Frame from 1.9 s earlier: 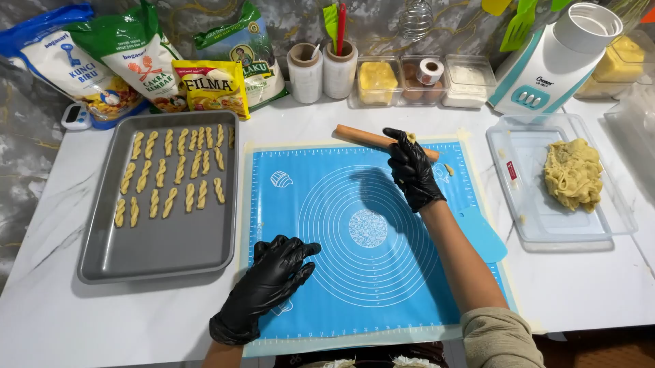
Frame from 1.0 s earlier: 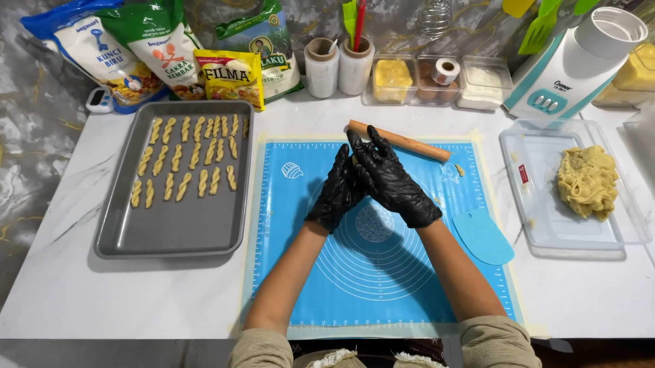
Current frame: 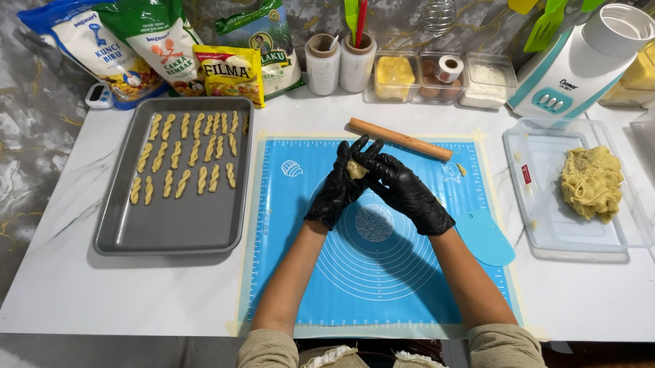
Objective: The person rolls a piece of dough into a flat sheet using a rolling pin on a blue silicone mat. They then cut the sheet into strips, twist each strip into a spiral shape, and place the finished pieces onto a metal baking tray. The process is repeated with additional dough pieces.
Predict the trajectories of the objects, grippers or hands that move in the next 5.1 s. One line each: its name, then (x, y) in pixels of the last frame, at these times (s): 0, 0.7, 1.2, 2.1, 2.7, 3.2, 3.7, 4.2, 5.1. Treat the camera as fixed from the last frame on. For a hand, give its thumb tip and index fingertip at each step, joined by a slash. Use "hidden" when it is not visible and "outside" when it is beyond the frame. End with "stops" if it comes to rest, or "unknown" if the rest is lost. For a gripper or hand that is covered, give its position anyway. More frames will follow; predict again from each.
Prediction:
small piece of yellow dough: (356, 169) (377, 157) (376, 189) (369, 192) (370, 192) (371, 194) (378, 191) (373, 193) (377, 190)
left hand: (367, 152)/(387, 137) (373, 157)/(365, 136) (357, 174)/(361, 150) (378, 169)/(375, 142) (383, 207)/(377, 195) (376, 200)/(373, 192) (376, 194)/(378, 179) (376, 197)/(372, 189) (392, 192)/(376, 182)
right hand: (360, 179)/(355, 164) (377, 159)/(374, 151) (378, 200)/(371, 169) (402, 197)/(393, 177) (375, 196)/(372, 191) (368, 203)/(364, 189) (384, 190)/(376, 182) (378, 200)/(379, 190) (411, 156)/(408, 130)

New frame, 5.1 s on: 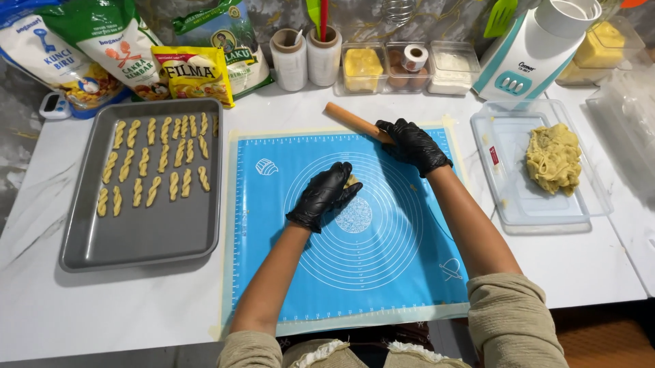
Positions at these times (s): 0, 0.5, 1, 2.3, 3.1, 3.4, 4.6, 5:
small piece of yellow dough: (351, 182) (345, 197) stops
wooden rolling pin: (375, 131) (354, 174) (341, 187) (331, 176) (324, 195) (323, 184) (341, 205) (342, 205)
left hand: (365, 183)/(349, 175) (334, 181)/(327, 150) (325, 183)/(324, 161) (311, 180)/(306, 157) (299, 210)/(298, 180) (284, 185)/(286, 160) (311, 205)/(312, 181) (307, 207)/(312, 187)
right hand: (383, 147)/(378, 121) (376, 181)/(365, 160) (357, 201)/(347, 171) (355, 155)/(351, 130) (350, 180)/(342, 151) (344, 155)/(338, 131) (375, 198)/(366, 176) (374, 197)/(372, 171)

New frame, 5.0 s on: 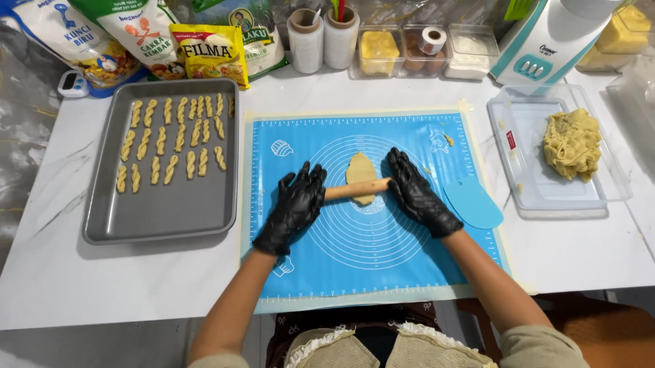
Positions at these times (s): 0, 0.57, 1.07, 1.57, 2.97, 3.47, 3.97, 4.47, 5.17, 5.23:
wooden rolling pin: (356, 189) (363, 194) (361, 177) (360, 213) (352, 224) (361, 195) (355, 176) (344, 201) (346, 214) (347, 220)
left hand: (321, 190)/(326, 170) (334, 199)/(332, 174) (335, 155)/(329, 133) (340, 229)/(342, 197) (322, 232)/(338, 217) (347, 205)/(349, 174) (339, 155)/(339, 131) (328, 202)/(329, 176) (330, 203)/(323, 176) (331, 217)/(322, 186)
right hand: (388, 182)/(387, 155) (400, 190)/(393, 168) (372, 138)/(377, 105) (376, 218)/(376, 187) (381, 230)/(369, 207) (381, 206)/(378, 176) (377, 169)/(374, 141) (366, 216)/(359, 186) (368, 197)/(360, 167) (368, 212)/(361, 179)

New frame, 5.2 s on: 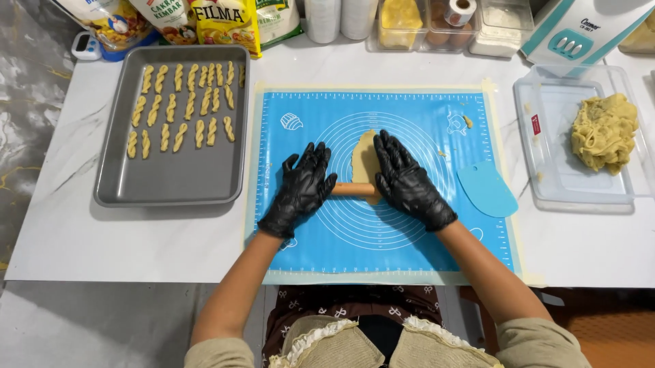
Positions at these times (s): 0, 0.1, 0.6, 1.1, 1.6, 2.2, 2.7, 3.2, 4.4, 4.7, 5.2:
wooden rolling pin: (354, 189) (354, 195) (449, 136) (476, 131) stops
blue plastic dough scraper: (487, 189) (487, 189) (487, 189) (487, 189) (434, 134) (368, 124) (347, 132) (402, 150) (380, 161) (377, 163) (373, 177)
left hand: (338, 177)/(332, 149) (338, 191)/(331, 159) (347, 202)/(340, 144) (354, 202)/(352, 142) (355, 199)/(354, 144) (356, 193)/(356, 144) (354, 194)/(350, 145) (358, 184)/(370, 142) (365, 202)/(375, 149) (366, 202)/(375, 148) (350, 193)/(355, 140)
right hand: (377, 173)/(371, 140) (376, 188)/(371, 153) (460, 163)/(458, 140) (477, 195)/(504, 148) (428, 150)/(422, 127) (374, 132)/(369, 117) (359, 134)/(348, 118) (383, 150)/(400, 128) (376, 157)/(385, 152) (373, 160)/(382, 153) (375, 197)/(383, 184)

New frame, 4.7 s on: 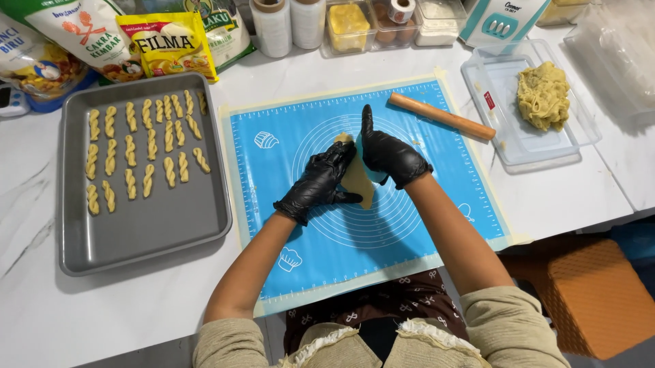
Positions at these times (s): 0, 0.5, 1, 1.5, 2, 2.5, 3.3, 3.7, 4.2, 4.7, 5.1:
blue plastic dough scraper: (369, 164) (371, 177) (352, 154) (349, 159) (348, 161) (350, 176) (363, 156) (361, 168) (358, 190) (386, 187) (362, 147)
left hand: (360, 203)/(356, 149) (343, 198)/(335, 146) (346, 193)/(337, 146) (346, 194)/(339, 148) (348, 194)/(338, 148) (347, 194)/(338, 145) stops
right hand: (362, 161)/(368, 153) (374, 196)/(377, 182) (364, 159)/(367, 141) (344, 164)/(349, 141) (340, 162)/(349, 152) (343, 176)/(348, 186) (353, 156)/(371, 153) (367, 182)/(363, 174) (370, 194)/(360, 184) (400, 188)/(392, 176) (366, 143)/(363, 134)

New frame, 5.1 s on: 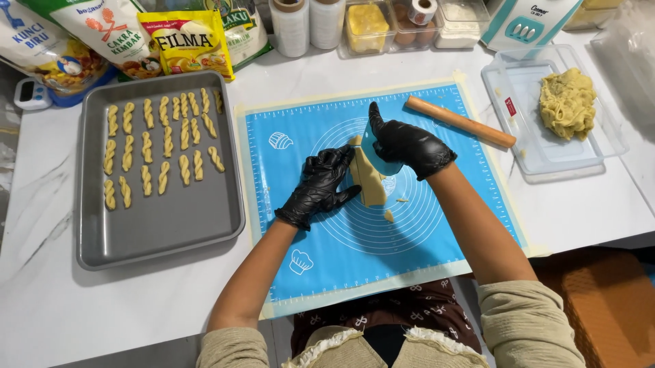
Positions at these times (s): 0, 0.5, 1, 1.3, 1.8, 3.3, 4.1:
blue plastic dough scraper: (378, 153) (370, 162) (371, 174) (375, 182) (386, 202) (389, 198) (429, 181)
left hand: (359, 194)/(353, 150) (359, 193)/(353, 149) (360, 194)/(353, 149) (359, 191)/(354, 147) (356, 189)/(356, 147) (361, 187)/(354, 154) (325, 150)/(340, 159)
right hand: (382, 150)/(380, 140) (363, 158)/(370, 153) (367, 175)/(371, 173) (379, 175)/(376, 141) (393, 206)/(392, 197) (389, 203)/(394, 186) (385, 166)/(378, 148)

